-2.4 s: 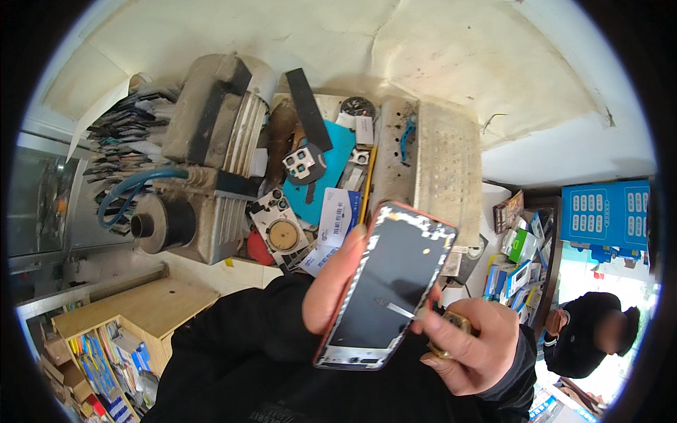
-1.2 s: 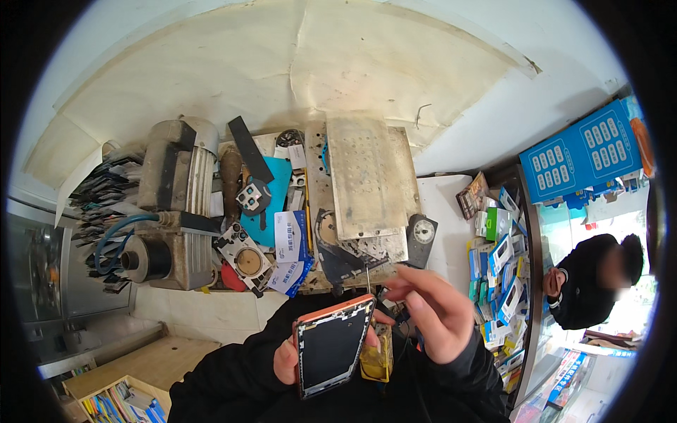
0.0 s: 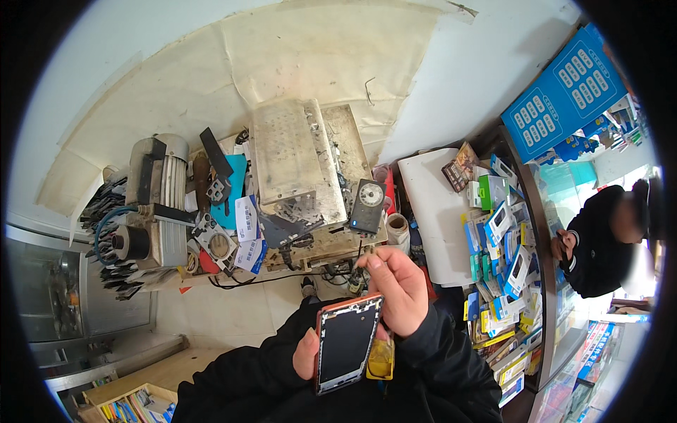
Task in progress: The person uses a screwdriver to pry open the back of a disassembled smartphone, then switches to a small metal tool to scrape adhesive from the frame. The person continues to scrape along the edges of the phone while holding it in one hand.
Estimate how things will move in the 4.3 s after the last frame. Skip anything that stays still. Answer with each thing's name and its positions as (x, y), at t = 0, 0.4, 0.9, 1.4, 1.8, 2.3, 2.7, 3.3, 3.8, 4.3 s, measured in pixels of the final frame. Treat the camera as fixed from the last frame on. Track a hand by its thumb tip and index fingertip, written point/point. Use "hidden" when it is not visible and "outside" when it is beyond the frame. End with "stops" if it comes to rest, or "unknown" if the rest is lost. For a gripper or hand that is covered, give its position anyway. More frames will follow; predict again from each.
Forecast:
red-edged smartphone frame: (347, 344) (295, 338) (274, 323) (267, 269) (274, 268) (278, 268) (280, 264) (271, 258) (268, 253) (262, 250)
yellow taped electric screwdriver tool: (380, 354) (335, 345) (321, 331) (391, 315) (346, 320) (342, 317) (341, 313) (332, 309) (337, 314) (338, 321)
left hand: (305, 325)/(372, 308) (238, 313)/(331, 303) (218, 290)/(313, 286) (215, 230)/(284, 215) (220, 232)/(293, 215) (223, 233)/(292, 208) (229, 227)/(297, 207) (220, 219)/(288, 197) (214, 214)/(278, 189) (207, 213)/(277, 191)
right hand: (375, 261)/(359, 263) (355, 247)/(351, 255) (336, 330)/(325, 292) (363, 351)/(389, 287) (341, 350)/(311, 311) (340, 344)/(302, 319) (337, 342)/(300, 316) (333, 337)/(293, 313) (341, 345)/(298, 318) (339, 349)/(301, 324)

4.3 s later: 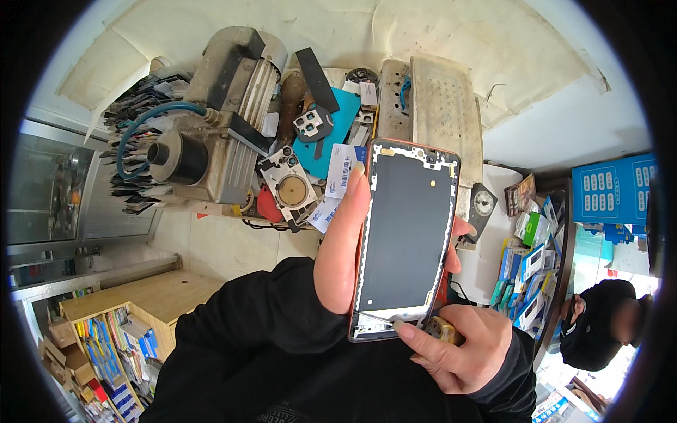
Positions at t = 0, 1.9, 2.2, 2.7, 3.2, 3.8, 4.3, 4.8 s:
red-edged smartphone frame: (407, 238) (395, 252) (389, 250) (389, 252) (388, 253) (381, 239) (368, 225) (346, 209)
yellow taped electric screwdriver tool: (439, 332) (429, 346) (426, 341) (424, 342) (427, 349) (423, 339) (420, 341) (414, 344)
left hand: (342, 158)/(441, 171) (341, 167)/(442, 190) (337, 167)/(436, 193) (340, 172)/(436, 200) (338, 171)/(435, 198) (318, 161)/(419, 171) (279, 154)/(405, 158) (250, 149)/(384, 129)
right hand: (421, 357)/(405, 329) (413, 359)/(382, 351) (412, 357)/(381, 345) (403, 358)/(383, 346) (412, 358)/(381, 351) (410, 357)/(381, 339) (402, 363)/(385, 337) (389, 366)/(378, 339)

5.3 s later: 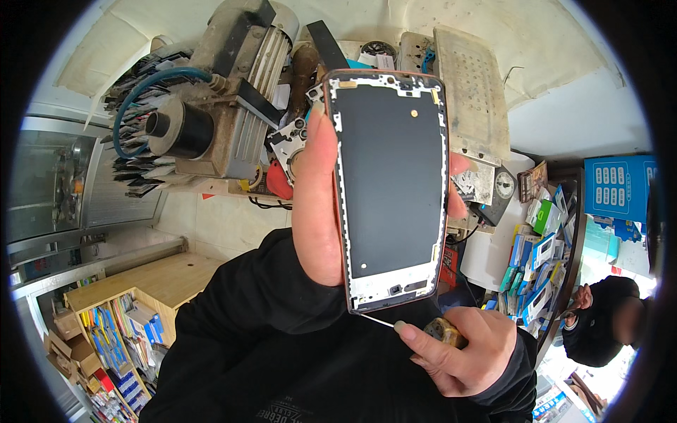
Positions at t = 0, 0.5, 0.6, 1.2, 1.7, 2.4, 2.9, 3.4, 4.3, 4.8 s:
red-edged smartphone frame: (390, 190) (400, 190) (400, 189) (415, 201) (420, 218) (394, 225) (410, 234) (416, 267) (355, 315) (329, 319)
yellow taped electric screwdriver tool: (440, 333) (441, 328) (442, 328) (466, 314) (459, 307) (520, 306) (505, 313) (547, 294) (523, 163) (506, 125)
left hand: (287, 105)/(433, 112) (308, 105)/(438, 119) (313, 102)/(438, 119) (333, 117)/(451, 130) (350, 134)/(450, 138) (283, 148)/(440, 166) (289, 152)/(459, 192) (315, 193)/(455, 222) (255, 285)/(368, 241) (284, 245)/(388, 278)
right hand: (422, 357)/(404, 329) (422, 354)/(405, 325) (426, 353)/(405, 325) (432, 340)/(426, 303) (430, 339)/(421, 299) (476, 330)/(495, 284) (469, 334)/(478, 296) (503, 312)/(533, 259) (480, 83)/(486, 87) (441, 321)/(434, 310)

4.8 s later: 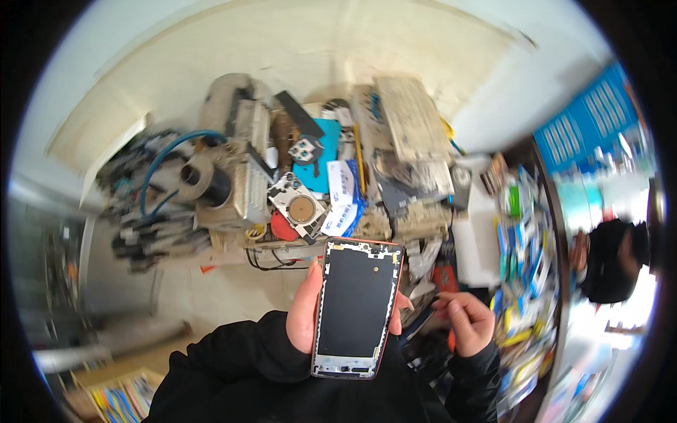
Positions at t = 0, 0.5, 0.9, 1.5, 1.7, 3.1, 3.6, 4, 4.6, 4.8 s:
red-edged smartphone frame: (357, 308) (354, 411) outside outside outside hidden hidden outside outside outside
slim metal craft knife: (421, 319) outside outside outside outside outside outside hidden hidden hidden
left hand: (307, 253)/(392, 262) (358, 354)/(388, 418) outside outside outside unknown
right hand: (451, 302)/(442, 297) outside/(331, 419) outside outside outside outside outside outside stops

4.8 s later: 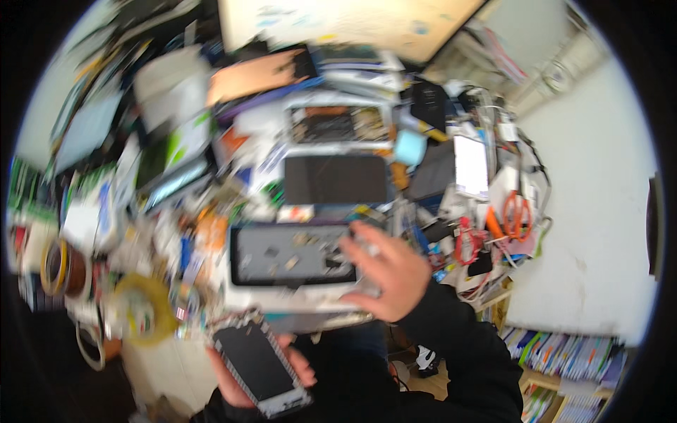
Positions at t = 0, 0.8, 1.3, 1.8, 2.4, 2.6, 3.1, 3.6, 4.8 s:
red-edged smartphone frame: (259, 365) (269, 344) (264, 342) (264, 342) (263, 341) (261, 342) (265, 341) stops
slim metal craft knife: hidden (381, 371) (354, 377) (346, 369) (341, 365) (326, 355) (321, 352) (310, 345) (265, 314)
left hand: (197, 343)/(280, 335) (264, 339)/(288, 312) (264, 337)/(288, 315) (267, 341)/(289, 317) (267, 342)/(293, 318) (270, 343)/(293, 317) (278, 345)/(298, 321) (275, 342)/(301, 322) (288, 348)/(298, 330)
right hand: (355, 288)/(349, 238) (384, 393)/(375, 366) (355, 380)/(345, 372) (344, 373)/(332, 361) (339, 367)/(323, 355) (337, 369)/(323, 355) (325, 360)/(305, 345) (326, 355)/(304, 346) (293, 334)/(272, 324)

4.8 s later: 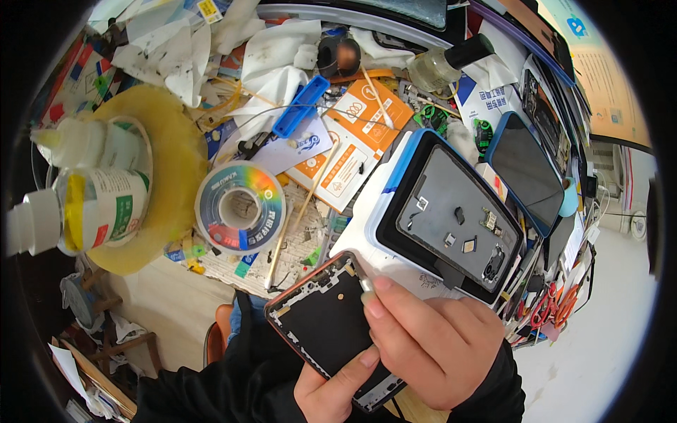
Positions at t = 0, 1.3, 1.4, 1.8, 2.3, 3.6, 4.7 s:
red-edged smartphone frame: (330, 326) (321, 361) (320, 361) (317, 359) stops
slim metal craft knife: (369, 291) (376, 322) (375, 322) (378, 323) (381, 324) (385, 331) (398, 343)
left hand: (371, 351)/(389, 326) (341, 387)/(377, 365) (340, 387)/(377, 365) (332, 385)/(372, 369) (326, 385)/(367, 371) (318, 387)/(356, 381) (316, 391)/(356, 388)
right hand: (397, 339)/(388, 318) (395, 349)/(381, 337) (395, 348)/(381, 335) (400, 347)/(385, 337) (396, 348)/(385, 339) (398, 355)/(386, 339) (389, 370)/(393, 344)

